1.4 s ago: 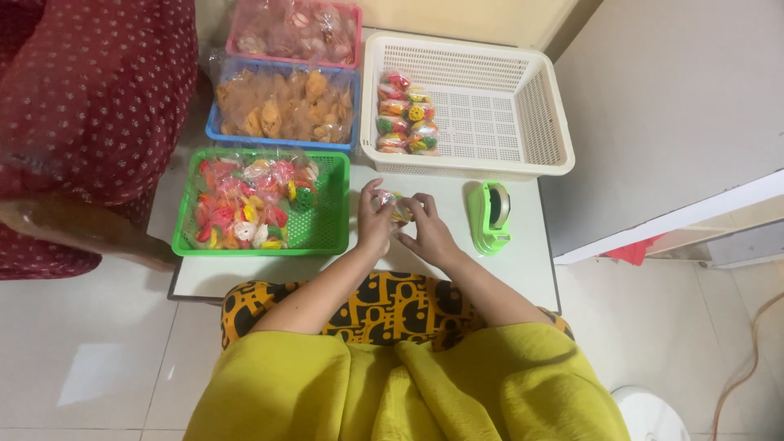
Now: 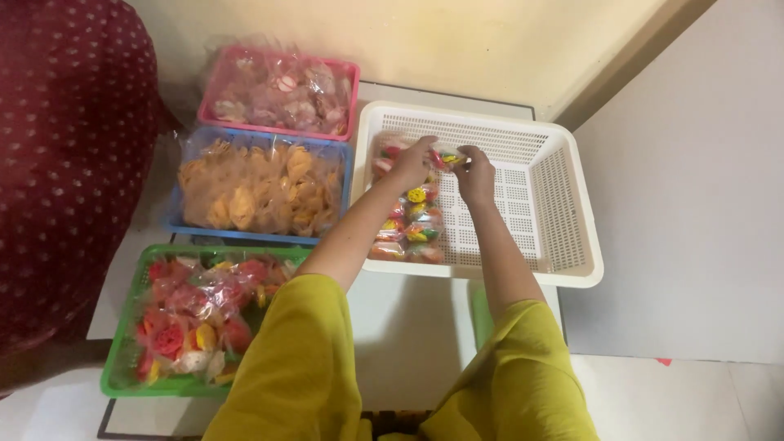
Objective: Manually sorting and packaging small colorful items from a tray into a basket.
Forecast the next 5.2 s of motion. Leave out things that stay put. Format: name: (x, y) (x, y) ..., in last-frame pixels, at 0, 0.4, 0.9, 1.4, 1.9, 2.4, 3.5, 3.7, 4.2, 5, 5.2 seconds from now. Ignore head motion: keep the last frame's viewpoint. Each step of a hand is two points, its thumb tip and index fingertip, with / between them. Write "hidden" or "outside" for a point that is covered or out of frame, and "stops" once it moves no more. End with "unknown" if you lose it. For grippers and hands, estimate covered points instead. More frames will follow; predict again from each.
clear packet of colorful crackers: (447, 159) (433, 149) (419, 147) (436, 174) stops
clear packet of colorful crackers: hidden hidden hidden hidden hidden (304, 283) (315, 324) (354, 354) (412, 376) (415, 346) (416, 346)
left hand: (431, 166)/(438, 140) (415, 155)/(432, 144) (407, 159)/(420, 151) (401, 180)/(410, 171) (353, 258)/(361, 244) (310, 268)/(315, 251) (325, 280)/(323, 285) (369, 304)/(371, 310) (429, 347)/(436, 335) (423, 346)/(416, 304) (426, 342)/(417, 303)
right hand: (453, 165)/(461, 148) (441, 155)/(444, 141) (427, 158)/(434, 142) (431, 182)/(430, 169) (413, 296)/(401, 280) (415, 339)/(409, 312) (409, 338)/(400, 311) (392, 345)/(389, 298) (416, 346)/(411, 330) (425, 337)/(424, 309) (424, 336)/(425, 310)

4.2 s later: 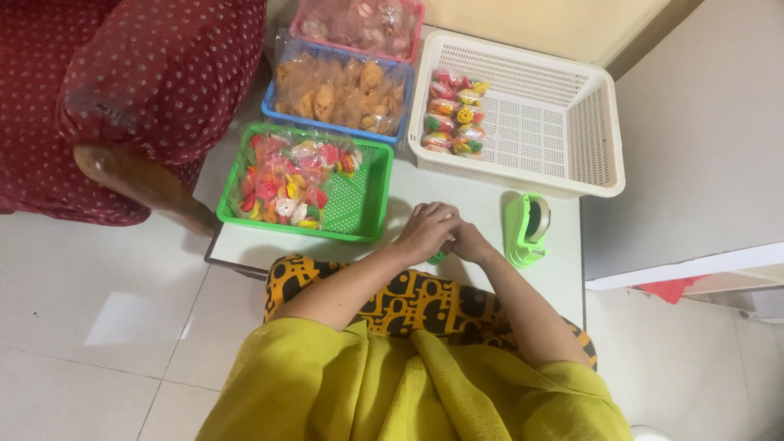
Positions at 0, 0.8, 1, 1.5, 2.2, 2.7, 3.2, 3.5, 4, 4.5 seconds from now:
clear packet of colorful crackers: (437, 250) (442, 222) (442, 221) (444, 222) (447, 216) (446, 221) (441, 228) (442, 228) (440, 223) (438, 233)
left hand: (452, 238)/(460, 227) (447, 241)/(444, 207) (450, 236)/(445, 206) (446, 227)/(440, 200) (452, 235)/(445, 208) (449, 238)/(444, 209) (443, 216)/(439, 211) (441, 214)/(436, 211) (438, 213)/(434, 211) (432, 235)/(426, 233)
right hand: (439, 246)/(436, 234) (450, 229)/(452, 207) (449, 229)/(452, 208) (447, 224)/(454, 206) (454, 230)/(458, 203) (456, 214)/(459, 206) (454, 217)/(458, 209) (456, 216)/(459, 207) (462, 215)/(465, 212) (458, 238)/(458, 237)

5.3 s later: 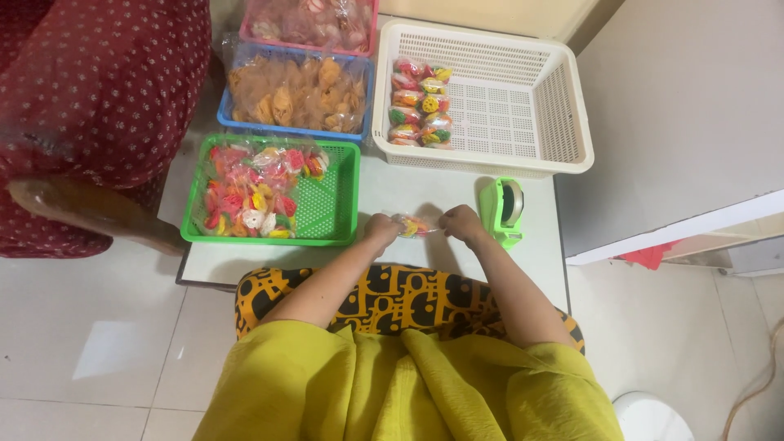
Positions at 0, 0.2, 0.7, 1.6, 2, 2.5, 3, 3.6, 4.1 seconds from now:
left hand: (407, 231)/(397, 227) (408, 230)/(398, 225) (409, 230)/(402, 227) (406, 219)/(401, 221) (403, 218)/(400, 219) (406, 211)/(402, 209) (409, 219)/(411, 214) (413, 218)/(414, 211) (416, 215)/(415, 216)
right hand: (443, 222)/(441, 222) (437, 209)/(434, 203) (419, 218)/(414, 203) (421, 209)/(415, 206) (422, 210)/(415, 207) (422, 219)/(419, 211) stops

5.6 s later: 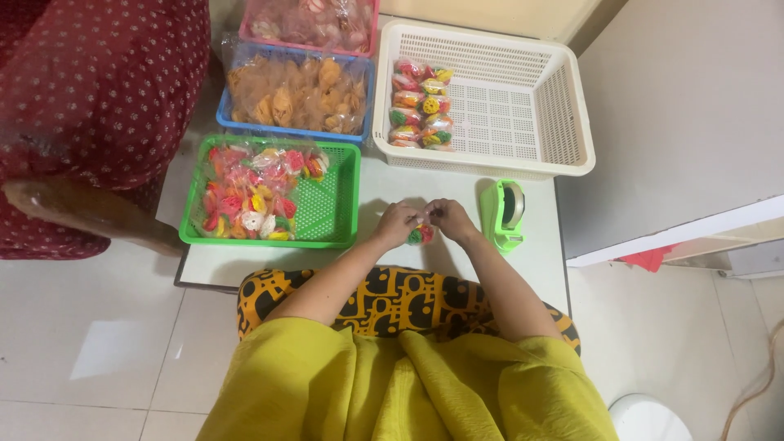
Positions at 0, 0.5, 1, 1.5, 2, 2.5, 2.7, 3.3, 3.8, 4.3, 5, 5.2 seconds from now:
clear packet of colorful crackers: (419, 230) (416, 230) (415, 231) (415, 227) (415, 221) (415, 219) (414, 220) (415, 220) (415, 221) (418, 207) (429, 207) (428, 208)
left hand: (423, 220)/(422, 219) (419, 219)/(423, 211) (421, 223)/(417, 212) (415, 215)/(414, 212) (410, 212)/(409, 212) (409, 212)/(407, 210) (409, 212)/(408, 211) (410, 213)/(408, 211) (409, 213)/(405, 214) (416, 207)/(410, 206) (428, 211)/(427, 190) (429, 213)/(427, 198)
right hand: (425, 219)/(422, 214) (425, 226)/(417, 208) (423, 224)/(419, 207) (421, 218)/(420, 205) (420, 212)/(423, 203) (417, 214)/(416, 208) (416, 218)/(415, 211) (416, 216)/(414, 212) (418, 215)/(419, 217) (419, 214)/(424, 216) (430, 207)/(430, 181) (427, 208)/(426, 189)

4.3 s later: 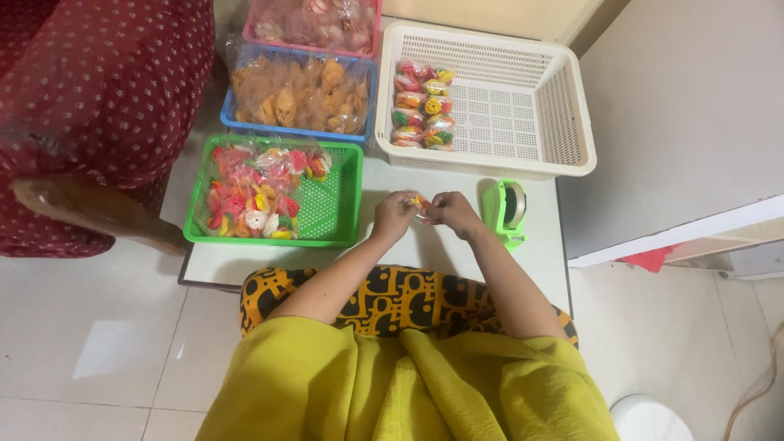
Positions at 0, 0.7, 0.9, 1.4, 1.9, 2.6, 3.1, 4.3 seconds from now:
clear packet of colorful crackers: (419, 207) (431, 207) (429, 207) (426, 218) (429, 218) stops
left hand: (418, 207)/(411, 206) (429, 211)/(428, 190) (430, 212)/(428, 197) (431, 221)/(432, 199) (424, 219)/(432, 200) stops
right hand: (420, 214)/(425, 216) (431, 207)/(432, 181) (428, 208)/(427, 189) (424, 212)/(426, 203) (423, 213)/(434, 205) (465, 210)/(476, 198) (512, 227)/(516, 229) (519, 244)/(521, 245)

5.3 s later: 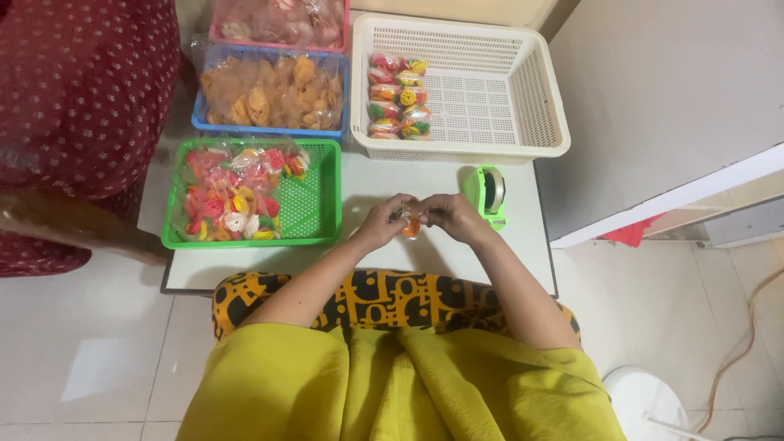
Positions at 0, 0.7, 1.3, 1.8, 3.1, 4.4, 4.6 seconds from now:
clear packet of colorful crackers: (412, 219) (400, 211) (404, 211) (410, 205) (401, 148) (383, 131) (384, 129)
left hand: (407, 219)/(414, 201) (401, 221)/(408, 200) (401, 225)/(412, 208) (405, 202)/(414, 191) (386, 158)/(388, 137) (374, 152)/(366, 135) (374, 152)/(363, 129)
right hand: (417, 219)/(412, 210) (403, 214)/(399, 174) (404, 220)/(411, 174) (406, 209)/(419, 174) (405, 158)/(413, 137) (387, 148)/(393, 121) (387, 148)/(399, 111)

